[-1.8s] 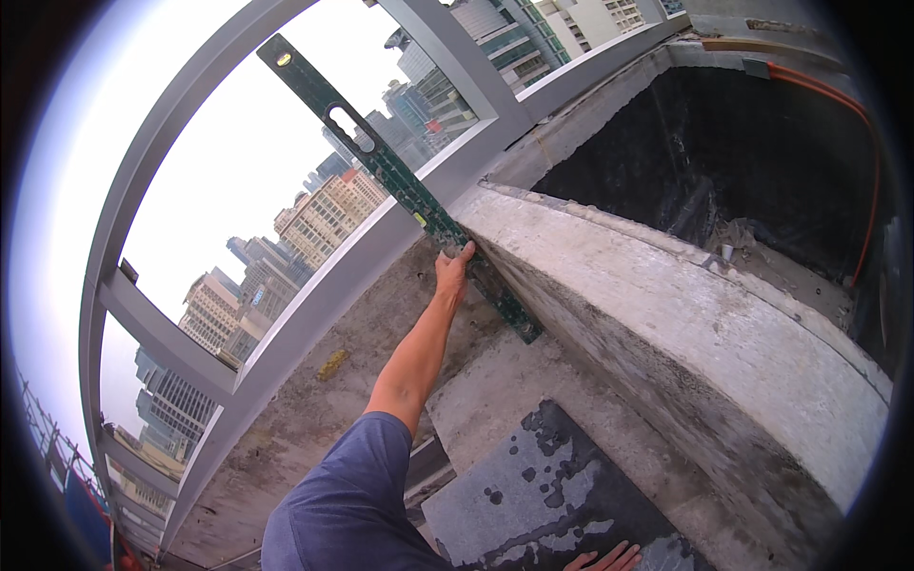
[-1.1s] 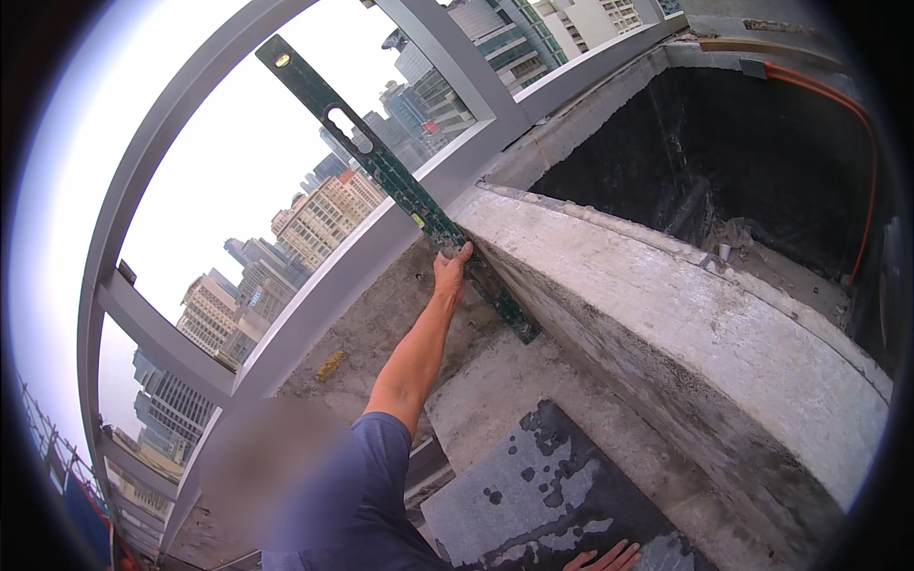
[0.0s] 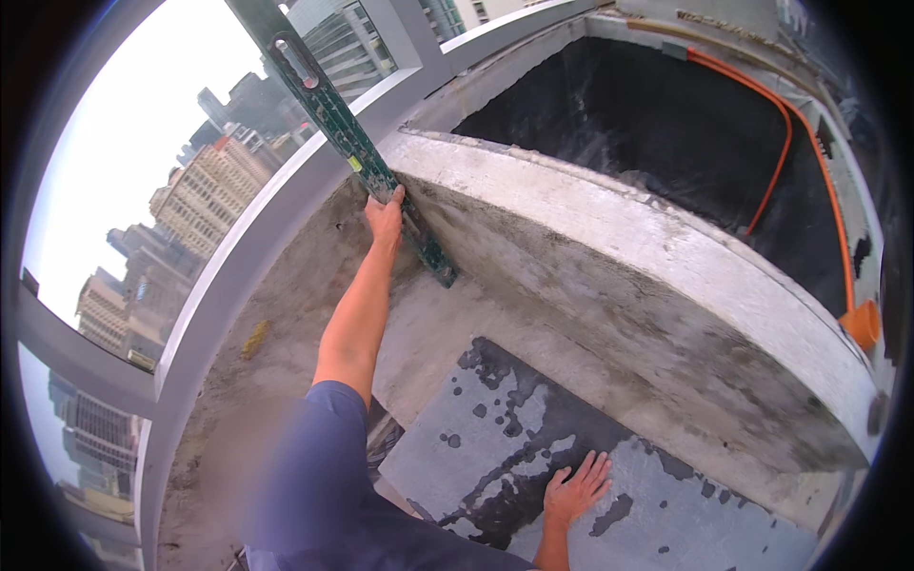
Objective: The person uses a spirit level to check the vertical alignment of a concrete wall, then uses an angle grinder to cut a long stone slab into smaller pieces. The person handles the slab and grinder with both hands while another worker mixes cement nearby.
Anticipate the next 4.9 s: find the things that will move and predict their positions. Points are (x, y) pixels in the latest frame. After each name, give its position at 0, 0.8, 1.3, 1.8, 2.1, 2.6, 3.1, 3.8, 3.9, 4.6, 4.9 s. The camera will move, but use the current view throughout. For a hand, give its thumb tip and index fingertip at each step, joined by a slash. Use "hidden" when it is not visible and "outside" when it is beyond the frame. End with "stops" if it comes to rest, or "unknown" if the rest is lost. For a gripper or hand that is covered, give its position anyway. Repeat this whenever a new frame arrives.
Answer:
green spirit level: (347, 140) (637, 148) (746, 216) (755, 219) (771, 243) (861, 328) (861, 328) (861, 328) (861, 328) hidden hidden
left hand: (408, 185)/(400, 184) (571, 200)/(573, 151) (699, 215)/(708, 174) (722, 220)/(720, 175) (766, 254)/(774, 194) unknown
right hand: (573, 473)/(599, 455) (571, 521)/(583, 510) outside outside outside outside outside outside unknown

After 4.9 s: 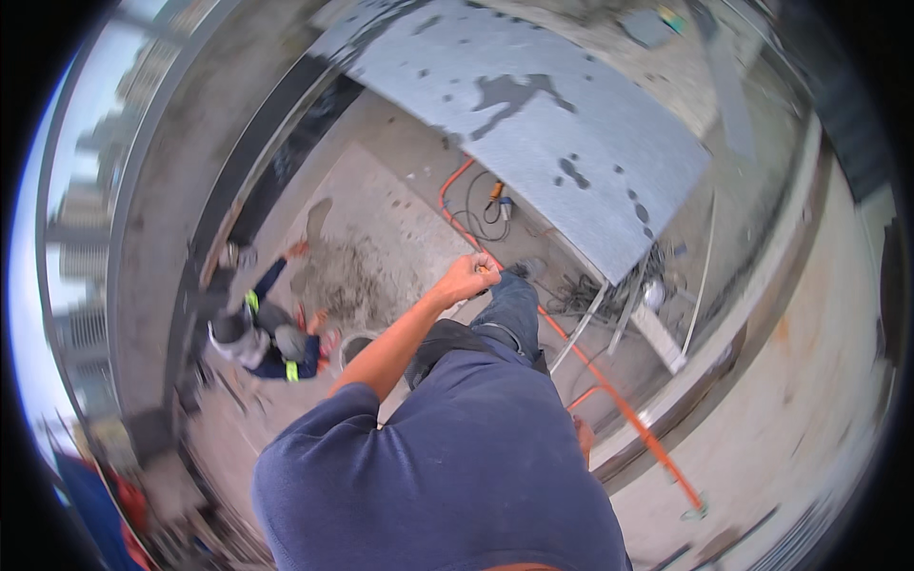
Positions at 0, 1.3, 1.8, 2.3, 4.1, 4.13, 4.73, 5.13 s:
tape measure: (483, 268) (478, 262) (442, 244) (448, 247) hidden hidden hidden hidden
orange angle grinder: (496, 191) (496, 191) (496, 191) (502, 157) (781, 509) (790, 506) hidden hidden
left hand: (496, 277)/(494, 278) (494, 270)/(488, 269) (453, 251)/(447, 249) (462, 257)/(458, 256) (644, 210)/(626, 195) (639, 203)/(621, 188) (623, 199)/(609, 177) (622, 203)/(601, 183)
right hand: (576, 416)/(574, 413) (542, 340)/(543, 344) (491, 210)/(518, 209) (508, 181)/(514, 182) (720, 473)/(717, 474) (729, 473)/(726, 474) unknown

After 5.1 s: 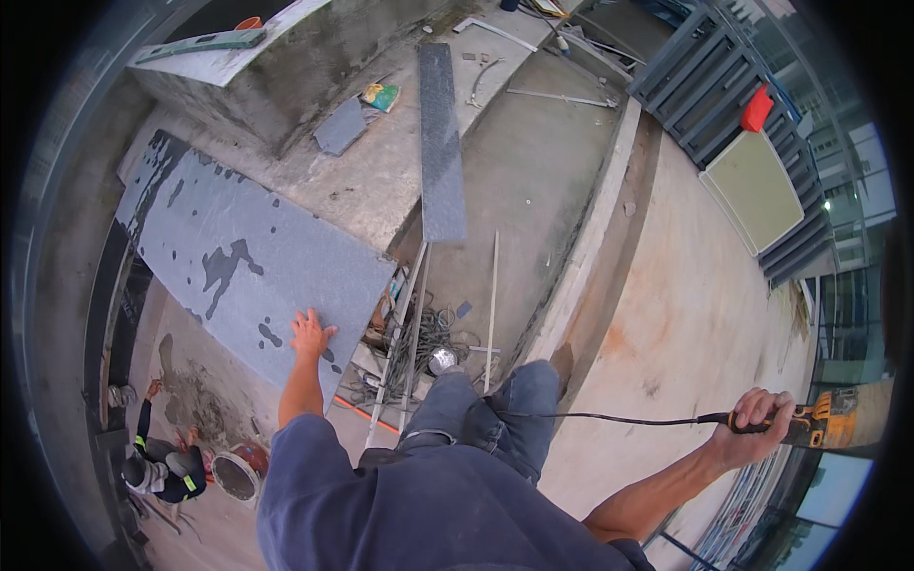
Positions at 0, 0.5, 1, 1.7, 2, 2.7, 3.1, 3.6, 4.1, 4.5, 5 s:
orange angle grinder: (843, 415) (749, 174) (569, 140) (485, 89) (473, 77) (433, 54) stops
left hand: (335, 331)/(313, 317) (336, 288)/(304, 264) (575, 151)/(561, 148) (495, 96)/(492, 99) (481, 87)/(481, 91) (435, 45)/(431, 57) (433, 45)/(429, 60) (432, 45)/(430, 58) (434, 48)/(430, 55) (426, 74)/(414, 70) (431, 93)/(420, 80)
right hand: (793, 401)/(772, 413) (695, 218)/(695, 223) (579, 210)/(586, 212) (481, 141)/(493, 148) (468, 120)/(478, 122) (429, 84)/(444, 83) (431, 85)/(445, 83) (430, 85)/(444, 82) (434, 85)/(446, 81) stops

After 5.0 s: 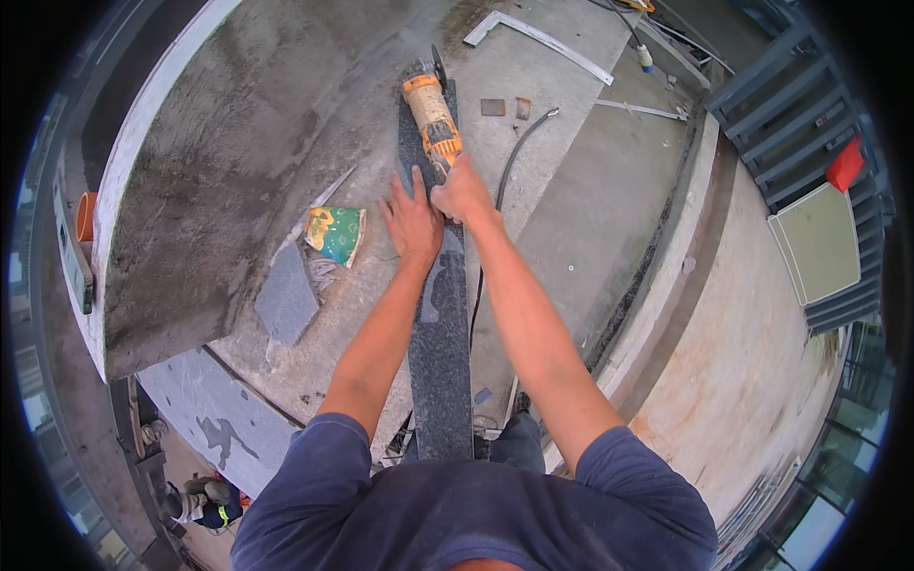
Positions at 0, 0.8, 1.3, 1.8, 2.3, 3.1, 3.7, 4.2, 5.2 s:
orange angle grinder: (431, 114) (436, 119) (435, 126) (437, 121) (439, 123) (440, 123) (440, 135) stops
right hand: (443, 189)/(462, 167) (444, 193)/(466, 172) (449, 204)/(473, 182) (444, 201)/(470, 176) (446, 201)/(467, 177) (443, 196)/(469, 175) (445, 208)/(471, 186) (450, 215)/(471, 190) (457, 217)/(480, 184)

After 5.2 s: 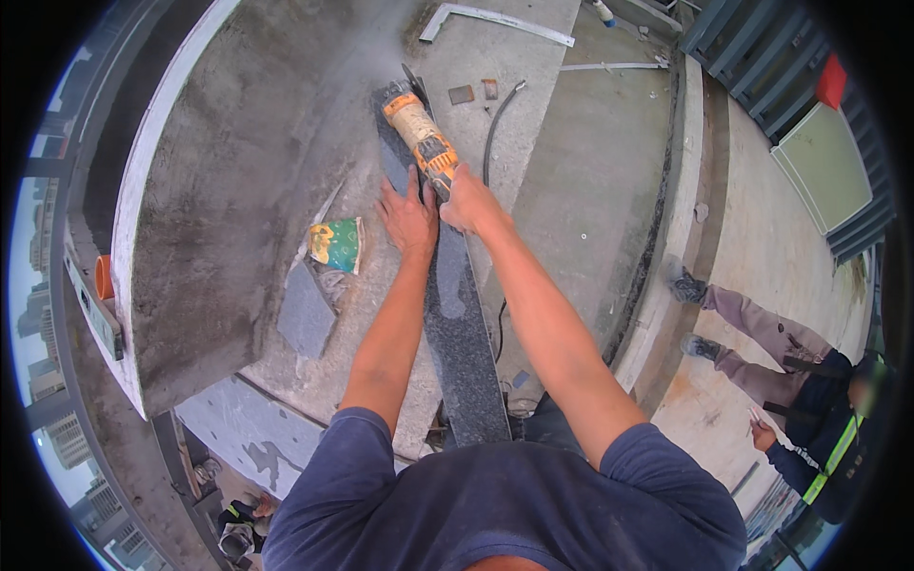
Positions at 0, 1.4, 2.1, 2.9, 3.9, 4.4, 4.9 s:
orange angle grinder: (418, 134) (427, 135) (427, 134) (519, 194) (551, 234) (513, 225) (449, 153)
long narrow stone slab: (454, 290) (454, 290) (454, 290) (454, 290) (392, 314) (392, 304) (411, 283)
left hand: (430, 186)/(411, 167) (433, 185)/(416, 166) (433, 184)/(417, 166) (474, 236)/(425, 206) (385, 350)/(373, 326) (391, 321)/(377, 327) (424, 309)/(392, 303)
right hand: (452, 205)/(469, 169) (462, 213)/(472, 182) (463, 207)/(472, 178) (519, 280)/(541, 255) (553, 324)/(568, 298) (523, 312)/(540, 282) (469, 237)/(489, 216)

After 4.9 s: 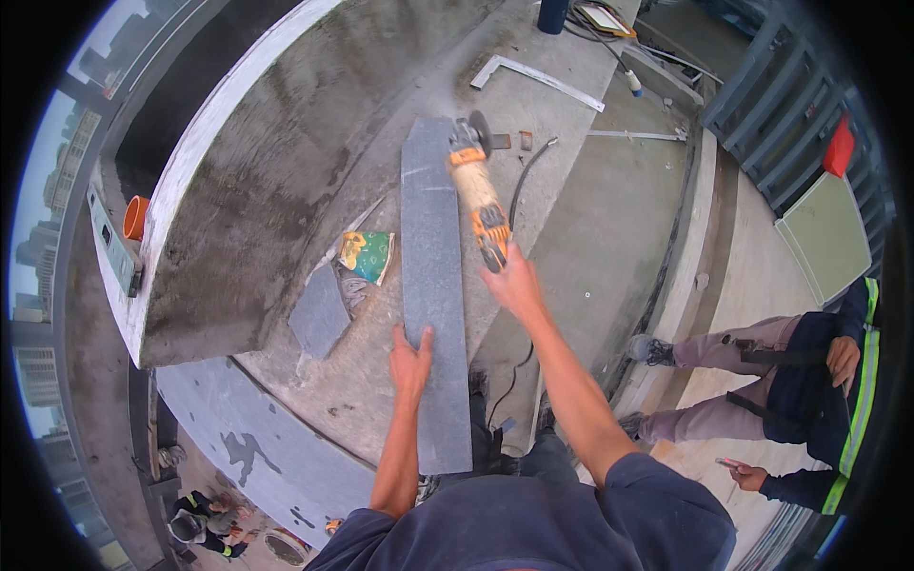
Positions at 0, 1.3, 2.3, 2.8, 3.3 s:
orange angle grinder: (477, 190) (436, 147) stops
long narrow stone slab: (434, 290) (450, 282) stops
left hand: (432, 331)/(400, 323) (448, 251)/(424, 213) (449, 240)/(423, 208) stops
right hand: (484, 268)/(504, 252) (439, 215)/(461, 194) stops

